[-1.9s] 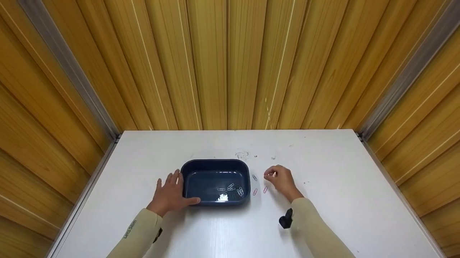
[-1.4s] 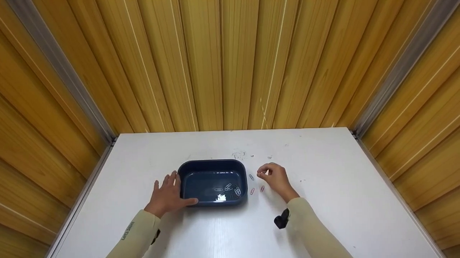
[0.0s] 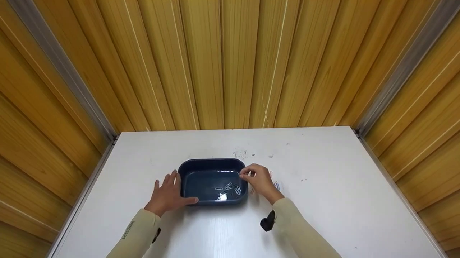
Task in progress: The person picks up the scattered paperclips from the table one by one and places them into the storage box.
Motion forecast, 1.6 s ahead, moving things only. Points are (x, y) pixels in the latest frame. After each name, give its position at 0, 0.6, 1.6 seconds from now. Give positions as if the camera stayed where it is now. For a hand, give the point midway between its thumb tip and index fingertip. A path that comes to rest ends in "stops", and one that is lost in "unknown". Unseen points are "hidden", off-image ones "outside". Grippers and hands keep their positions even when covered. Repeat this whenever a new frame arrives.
yellow paperclip: (240, 176) (237, 179) (239, 186)

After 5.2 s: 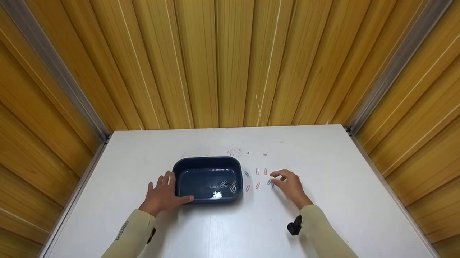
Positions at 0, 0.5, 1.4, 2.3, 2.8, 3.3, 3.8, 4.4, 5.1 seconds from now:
blue paperclip: (272, 186) (272, 186) (272, 184) (269, 185) (268, 186) (268, 184) (266, 181) (256, 178) (243, 176)
right hand: (275, 180) (276, 182) (275, 186) (274, 188) (274, 189) (272, 187) (271, 185) (262, 181) (248, 177)

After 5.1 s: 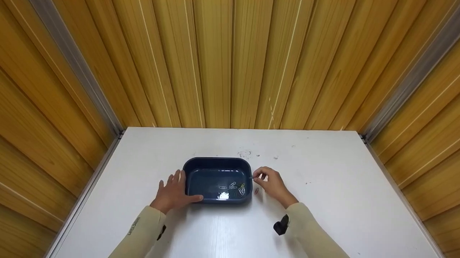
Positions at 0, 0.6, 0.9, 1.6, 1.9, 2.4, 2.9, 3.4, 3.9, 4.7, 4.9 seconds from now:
blue paperclip: (253, 178) (247, 178) (241, 190) stops
right hand: (258, 180) (251, 180) (252, 179) (266, 178) (272, 179) (279, 181) (280, 183) (281, 185) (280, 186) stops

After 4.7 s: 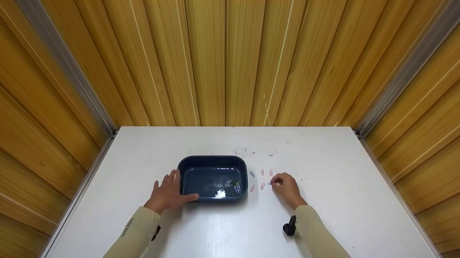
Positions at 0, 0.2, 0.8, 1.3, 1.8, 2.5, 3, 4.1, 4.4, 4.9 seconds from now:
blue paperclip: (270, 184) (270, 184) (270, 184) (270, 183) (271, 182) (265, 179) (258, 177) (243, 177) (241, 179) (237, 178)
right hand: (276, 186) (276, 186) (275, 187) (276, 187) (275, 186) (269, 182) (262, 179) (248, 180) (246, 180) (242, 180)

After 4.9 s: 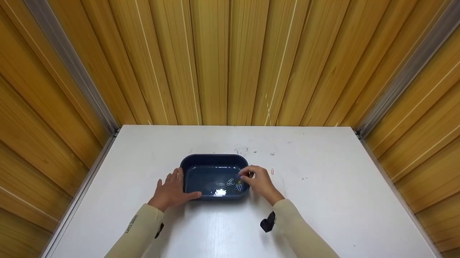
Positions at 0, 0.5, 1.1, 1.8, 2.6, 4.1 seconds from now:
right hand: (244, 178) (242, 177) (246, 174) (255, 171) (260, 173) (258, 174)

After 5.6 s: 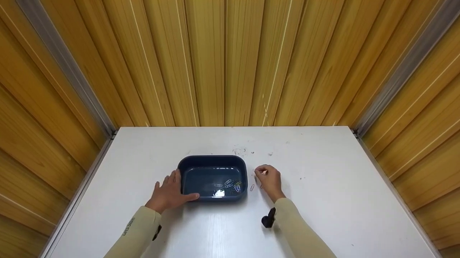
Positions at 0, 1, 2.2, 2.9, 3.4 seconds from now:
blue paperclip: (255, 175) (245, 170) (236, 186) stops
right hand: (259, 173) (250, 172) (264, 175) (264, 184) (260, 187)

